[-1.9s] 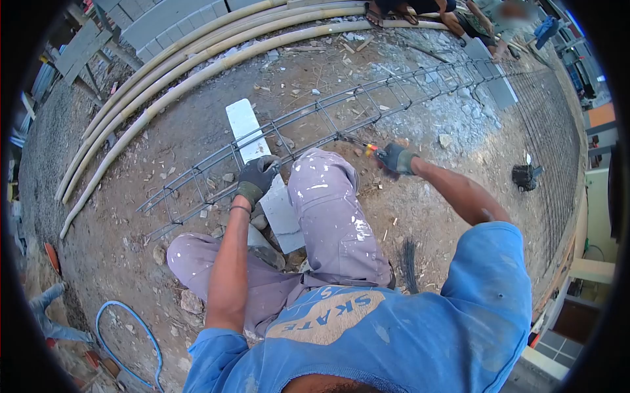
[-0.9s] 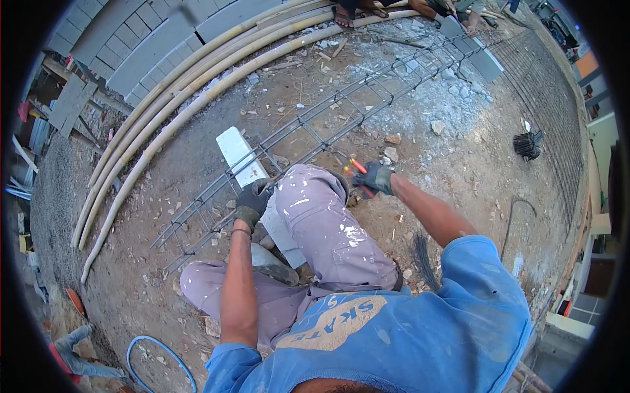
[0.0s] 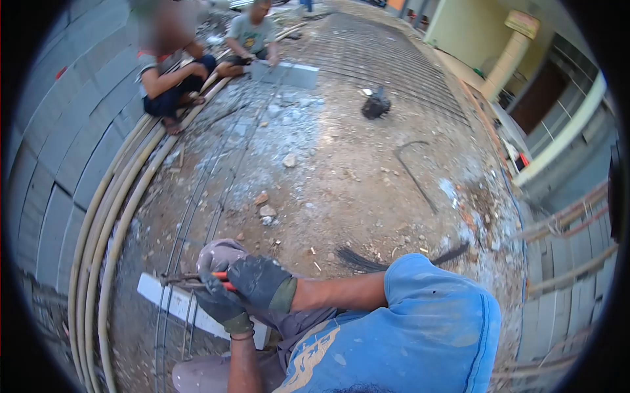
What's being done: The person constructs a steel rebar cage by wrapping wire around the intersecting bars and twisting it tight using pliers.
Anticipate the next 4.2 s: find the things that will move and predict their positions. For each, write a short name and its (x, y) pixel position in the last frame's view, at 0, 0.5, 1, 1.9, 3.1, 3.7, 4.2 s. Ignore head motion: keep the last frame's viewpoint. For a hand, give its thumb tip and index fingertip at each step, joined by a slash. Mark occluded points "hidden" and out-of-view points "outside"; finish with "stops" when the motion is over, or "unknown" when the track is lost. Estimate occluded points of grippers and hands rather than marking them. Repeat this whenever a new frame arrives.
pliers with red and yellow handles: (202, 280) (237, 289) (274, 268) (399, 159) (226, 323) stops
left hand: (210, 275)/(210, 260) (230, 298)/(217, 287) (230, 289)/(244, 276) (180, 294)/(171, 277) (129, 341)/(152, 326) (149, 322)/(154, 311) (157, 298)/(171, 287)
right hand: (236, 288)/(236, 278) (264, 306)/(253, 279) (297, 280)/(289, 260) (393, 174)/(393, 164) (125, 322)/(128, 327) (128, 298)/(126, 306) (142, 273)/(138, 275)

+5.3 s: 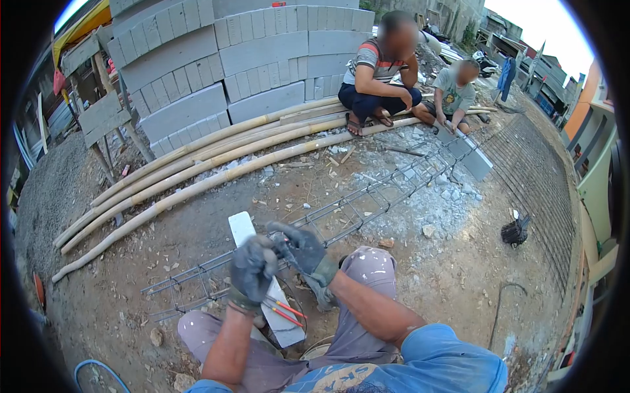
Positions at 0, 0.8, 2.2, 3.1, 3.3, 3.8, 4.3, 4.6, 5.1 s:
thin strand of tie wire: hidden hidden hidden (314, 198) (313, 197) (300, 212) (290, 197) (285, 188) (284, 165)
left hand: (258, 247)/(268, 246) (213, 233)/(212, 218) (229, 238)/(231, 231) (265, 253)/(268, 249) (263, 253)/(265, 248) (262, 254)/(265, 250) (260, 264)/(265, 250) (254, 267)/(262, 249) (258, 263)/(267, 251)
right hand: (276, 244)/(270, 232) (260, 253)/(255, 249) (307, 215)/(298, 207) (284, 224)/(284, 229) (283, 226)/(284, 232) (281, 227)/(281, 235) (283, 237)/(283, 233) stops

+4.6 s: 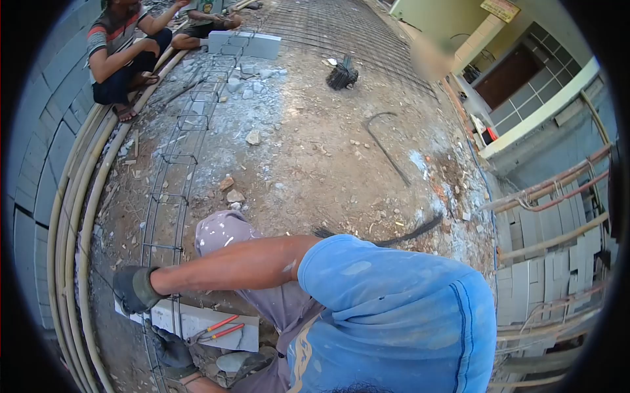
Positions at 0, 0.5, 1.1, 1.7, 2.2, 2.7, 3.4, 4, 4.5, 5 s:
thin strand of tie wire: (93, 265) (73, 251) (86, 255) (103, 260) (96, 269) (94, 248) hidden hidden hidden (111, 206)
left hand: (160, 343)/(146, 321) (157, 336)/(149, 319) (162, 328)/(157, 318) (154, 330)/(155, 324) (150, 327)/(153, 322) (149, 331)/(148, 326) (175, 355)/(167, 343) outside/(143, 381) (125, 285)/(126, 276) (147, 258)/(146, 253)
right hand: (133, 308)/(131, 299) (133, 309)/(131, 300) (136, 314)/(135, 306) (126, 313)/(126, 312) (113, 308)/(124, 314) (119, 306)/(120, 306) (117, 282)/(120, 285) (124, 279)/(124, 271) (106, 234)/(110, 238) (120, 228)/(124, 228)

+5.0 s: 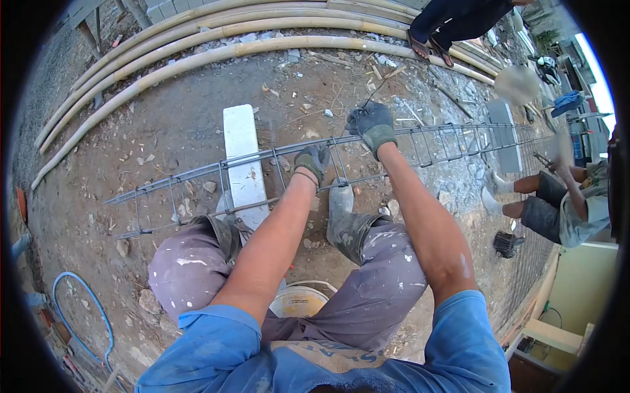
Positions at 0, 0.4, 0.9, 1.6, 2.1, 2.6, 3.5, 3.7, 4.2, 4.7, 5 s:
thin strand of tie wire: (372, 94) (371, 96) (377, 93) (375, 93) (355, 77) (328, 99) (316, 84) (308, 67) (336, 75) (341, 100) (346, 109)
left hand: (314, 145)/(319, 141) (319, 156)/(321, 156) (327, 146)/(326, 140) (324, 133)/(326, 135) (330, 142)/(329, 138) stops
right hand: (351, 112)/(351, 116) (351, 118)/(351, 123) (357, 112)/(354, 116) (357, 123)/(354, 121) (335, 105)/(334, 105) (327, 128)/(328, 127) (330, 126)/(336, 123) (329, 128)/(335, 124) (338, 133)/(340, 131) (343, 147)/(340, 143) (340, 150)/(337, 143)

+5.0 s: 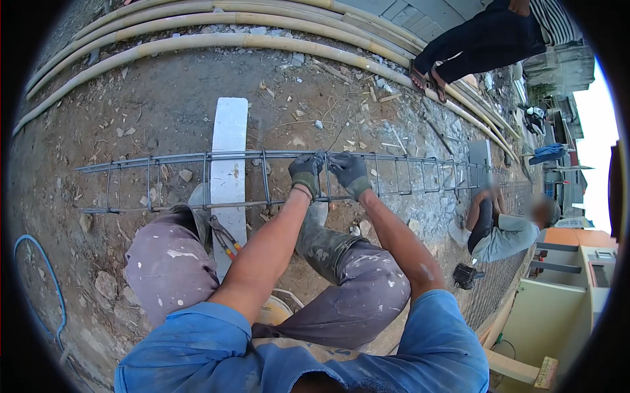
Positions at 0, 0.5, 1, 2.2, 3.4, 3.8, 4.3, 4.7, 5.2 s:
thin strand of tie wire: (345, 126) (352, 122) (361, 102) (352, 130) (329, 76) (327, 78) (317, 95) (322, 87) (328, 81)
left hand: (319, 153)/(319, 154) (320, 152)/(319, 154) (319, 153)/(319, 155) (320, 153)/(320, 153) (306, 152)/(307, 154) (311, 150)/(312, 153) (315, 150)/(318, 146) stops
right hand: (330, 166)/(330, 158) (329, 161)/(329, 156) (331, 154)/(333, 147) (329, 156)/(329, 152) (329, 157)/(338, 139) (325, 159)/(334, 139) (395, 249)/(399, 243) (446, 384)/(449, 385) outside

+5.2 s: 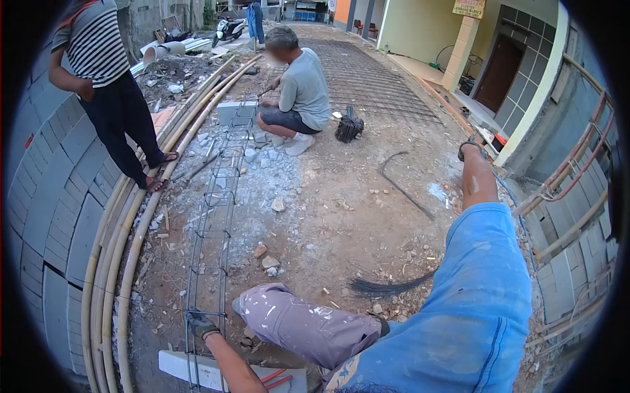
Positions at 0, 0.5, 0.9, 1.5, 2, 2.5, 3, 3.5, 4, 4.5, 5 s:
thin strand of tie wire: (138, 300) (141, 296) (144, 294) (147, 296) (150, 300) (156, 299) (161, 302) (161, 297) (162, 297) hidden hidden
right hand: (465, 148)/(472, 142) (327, 197)/(317, 178) (186, 295)/(181, 298) (184, 312)/(184, 308) (184, 318)/(183, 314) (179, 314)/(177, 314) (184, 311)/(184, 311) (182, 314)/(181, 312) (180, 316)/(179, 313) (188, 317)/(187, 314) (181, 324)/(178, 324)

